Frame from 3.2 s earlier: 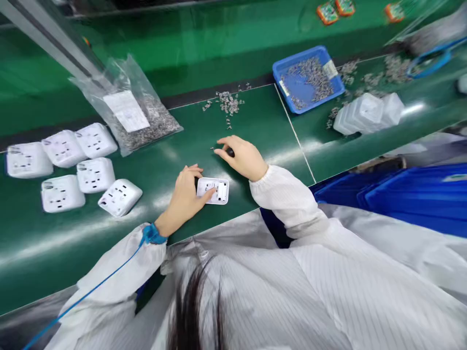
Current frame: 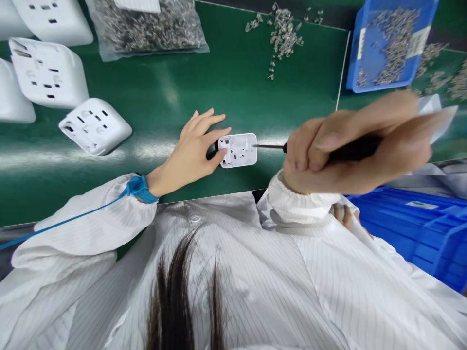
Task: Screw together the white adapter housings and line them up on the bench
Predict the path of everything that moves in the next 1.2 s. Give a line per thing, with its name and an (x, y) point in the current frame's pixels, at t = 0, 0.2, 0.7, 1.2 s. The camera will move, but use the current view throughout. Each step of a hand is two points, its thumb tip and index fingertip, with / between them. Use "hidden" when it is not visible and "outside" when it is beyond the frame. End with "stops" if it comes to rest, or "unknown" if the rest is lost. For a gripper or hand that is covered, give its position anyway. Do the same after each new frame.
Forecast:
black-handled screwdriver: (325, 149) (274, 110) (263, 123) (246, 124)
right hand: (391, 90)/(293, 135) outside/(306, 92) (316, 29)/(282, 105) (299, 56)/(281, 124)

